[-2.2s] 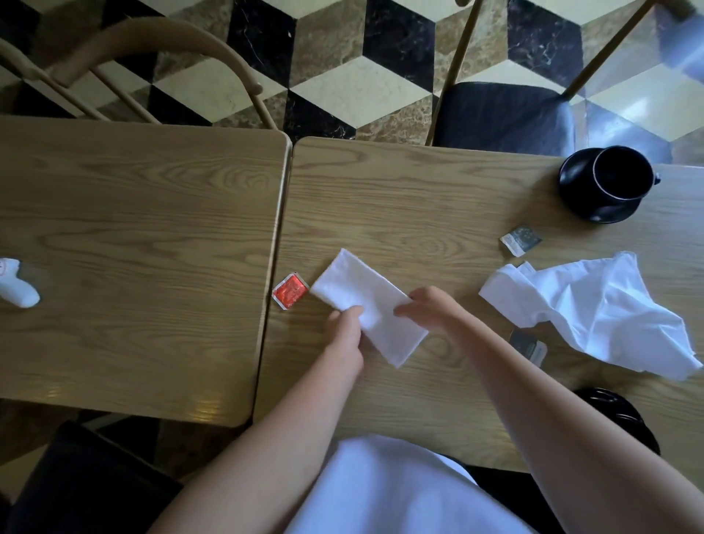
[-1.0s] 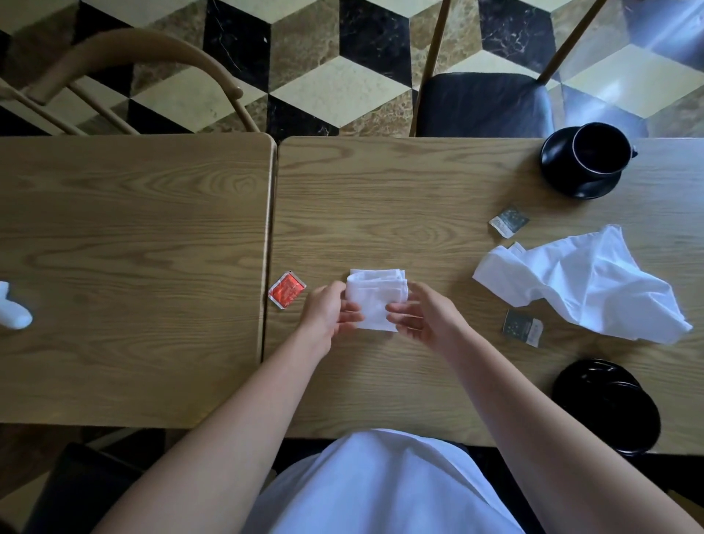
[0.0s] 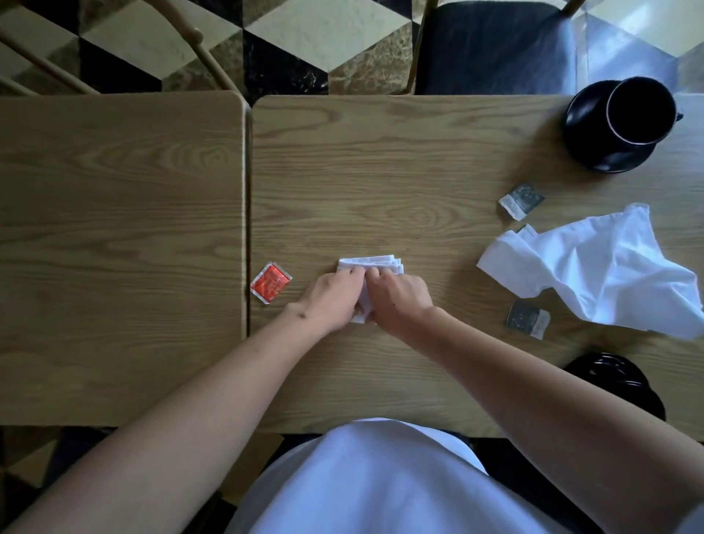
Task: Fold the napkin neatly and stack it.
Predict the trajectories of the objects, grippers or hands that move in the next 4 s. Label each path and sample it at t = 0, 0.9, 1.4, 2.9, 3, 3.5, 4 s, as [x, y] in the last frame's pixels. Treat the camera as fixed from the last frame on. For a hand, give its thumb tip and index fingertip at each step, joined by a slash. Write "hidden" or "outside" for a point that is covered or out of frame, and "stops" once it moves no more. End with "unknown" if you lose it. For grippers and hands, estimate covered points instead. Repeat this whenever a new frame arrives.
white cloth napkin: [368, 281] [367, 285] [372, 287] [492, 382] [487, 380] [493, 382] [498, 389]
left hand: [359, 306]/[356, 282] [351, 290]/[356, 273] [357, 296]/[354, 303] [471, 400]/[473, 401] [468, 396]/[467, 397] [484, 395]/[448, 370] [674, 328]/[662, 328]
right hand: [370, 311]/[374, 277] [381, 323]/[376, 273] [391, 308]/[403, 322] [540, 420]/[531, 414] [535, 413]/[530, 404] [531, 415]/[539, 411] [692, 330]/[676, 334]

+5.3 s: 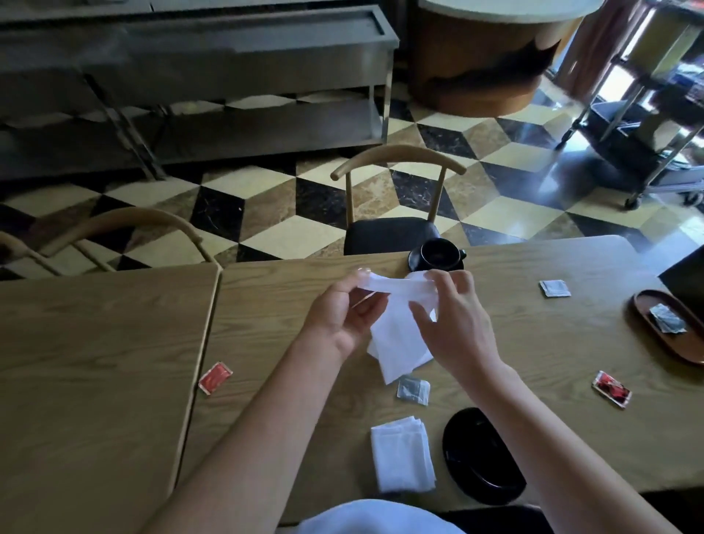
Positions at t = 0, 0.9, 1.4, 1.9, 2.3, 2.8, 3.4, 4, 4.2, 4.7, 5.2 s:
white cloth napkin: [399, 323] [271, 334] [240, 376] [257, 397] [266, 331] [261, 239] [274, 398] [273, 358] [276, 352] [283, 359] [284, 355]
left hand: [373, 275]/[373, 277] [191, 302]/[215, 299] [223, 366]/[238, 375] [178, 409]/[175, 416] [164, 284]/[180, 286] [117, 241]/[145, 233] [176, 474]/[173, 485] [157, 366]/[151, 375] [169, 337]/[165, 340] [190, 326]/[195, 325] [195, 390]/[183, 394]
right hand: [415, 304]/[424, 278] [288, 257]/[298, 242] [282, 356]/[279, 362] [303, 379]/[299, 393] [354, 261]/[343, 273] [351, 229]/[345, 233] [358, 468]/[356, 468] [360, 339]/[354, 345] [352, 309]/[348, 314] [350, 304]/[346, 307] [356, 349]/[366, 356]

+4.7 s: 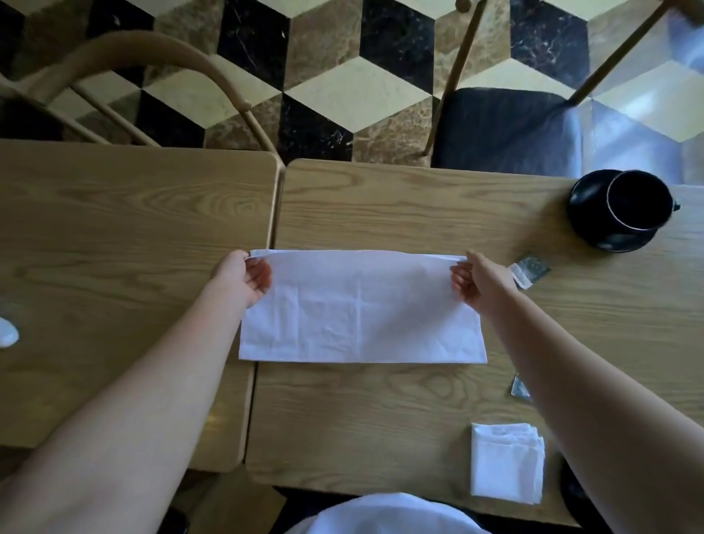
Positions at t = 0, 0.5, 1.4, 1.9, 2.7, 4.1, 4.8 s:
white cloth napkin: [361, 307] [362, 304] [361, 312] [362, 312] [362, 313] [425, 334] [381, 392]
left hand: [247, 257]/[254, 260] [258, 336]/[246, 344] [339, 382]/[344, 363] [279, 370]/[270, 356] [416, 371]/[424, 393] [347, 239]/[369, 254] [324, 465]/[335, 459]
right hand: [465, 256]/[464, 265] [468, 327]/[479, 338] [354, 380]/[352, 367] [473, 396]/[466, 382] [435, 272]/[441, 256] [562, 244]/[561, 255] [437, 462]/[439, 472]

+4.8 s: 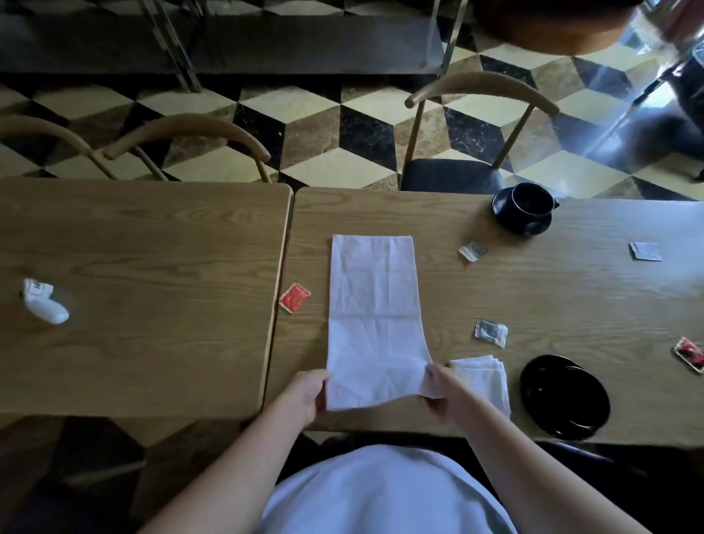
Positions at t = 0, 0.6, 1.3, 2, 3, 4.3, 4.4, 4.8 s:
white cloth napkin: [376, 320] [378, 273] [374, 274] [374, 273] [374, 272] [376, 327] stops
left hand: [335, 380]/[343, 382] [321, 282]/[328, 278] [335, 244]/[333, 245] [356, 321]/[357, 314] [336, 306]/[334, 308] [337, 306]/[334, 309] [335, 304]/[333, 308] [365, 355]/[368, 350]
right hand: [423, 375]/[425, 376] [434, 281]/[424, 280] [410, 250]/[411, 256] [395, 326]/[393, 320] [409, 307]/[413, 318] [414, 312]/[411, 317] [414, 314]/[412, 321] [378, 349]/[377, 354]

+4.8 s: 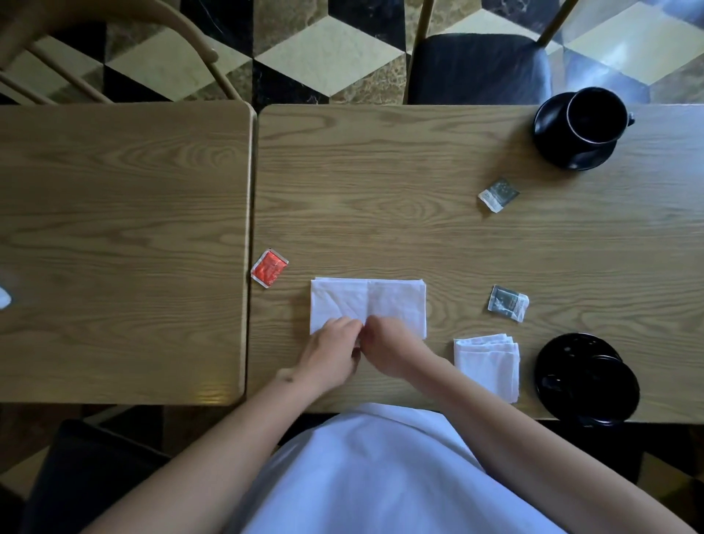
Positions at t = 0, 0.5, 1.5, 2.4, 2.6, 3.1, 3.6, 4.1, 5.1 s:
white cloth napkin: [368, 306] [368, 307] [345, 284] [380, 314] [382, 300] [382, 281] [380, 271] [380, 274] [403, 318]
left hand: [354, 345]/[358, 337] [332, 332]/[335, 328] [355, 286]/[365, 274] [363, 324]/[365, 312] [362, 309]/[374, 312] [359, 278]/[356, 301] [374, 303]/[372, 294] [363, 299]/[360, 275] [391, 301]/[394, 297]
right hand: [370, 336]/[369, 341] [401, 337]/[399, 333] [364, 275]/[380, 276] [405, 326]/[396, 317] [409, 310]/[398, 315] [403, 280]/[407, 292] [384, 300]/[385, 295] [391, 302]/[401, 295] [428, 315]/[426, 322]

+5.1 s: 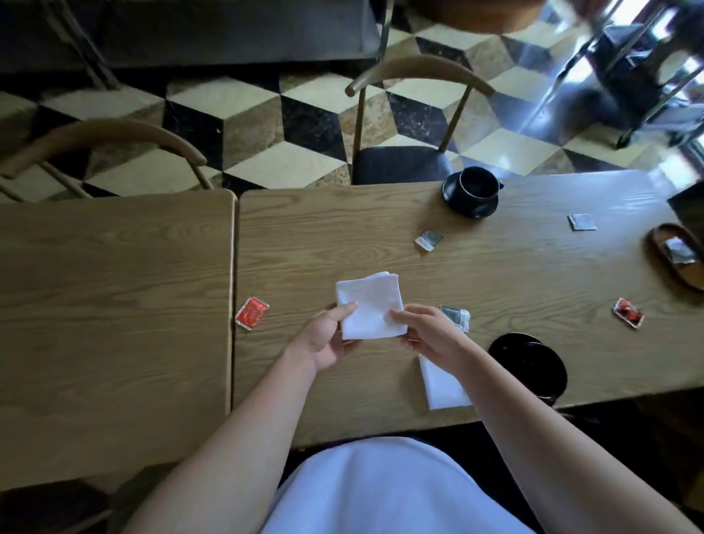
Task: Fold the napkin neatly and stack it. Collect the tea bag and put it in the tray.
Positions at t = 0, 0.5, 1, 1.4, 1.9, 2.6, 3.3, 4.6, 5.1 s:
white cloth napkin: [370, 306] [438, 323] [523, 274] [543, 198] [524, 192] stops
red tea bag packet: [252, 313] [252, 313] [252, 313] [252, 313] [252, 313] [252, 313] [254, 311] [410, 304] [408, 298]
grey-green tea bag packet: [456, 318] [456, 318] [456, 318] [456, 318] [456, 318] [456, 318] [456, 318] [446, 320] [432, 238]
left hand: [359, 306]/[362, 305] [420, 319]/[418, 301] [499, 284]/[498, 287] [526, 220]/[527, 212] [512, 213]/[513, 209] [430, 318]/[437, 315] [239, 313]/[239, 305] [413, 301]/[415, 296] [412, 292]/[415, 288]
right hand: [389, 313]/[389, 320] [455, 336]/[453, 334] [535, 283]/[534, 285] [551, 213]/[546, 209] [533, 206]/[535, 207] [436, 309]/[438, 304] [273, 318]/[273, 319] [452, 318]/[454, 311] [439, 232]/[431, 223]

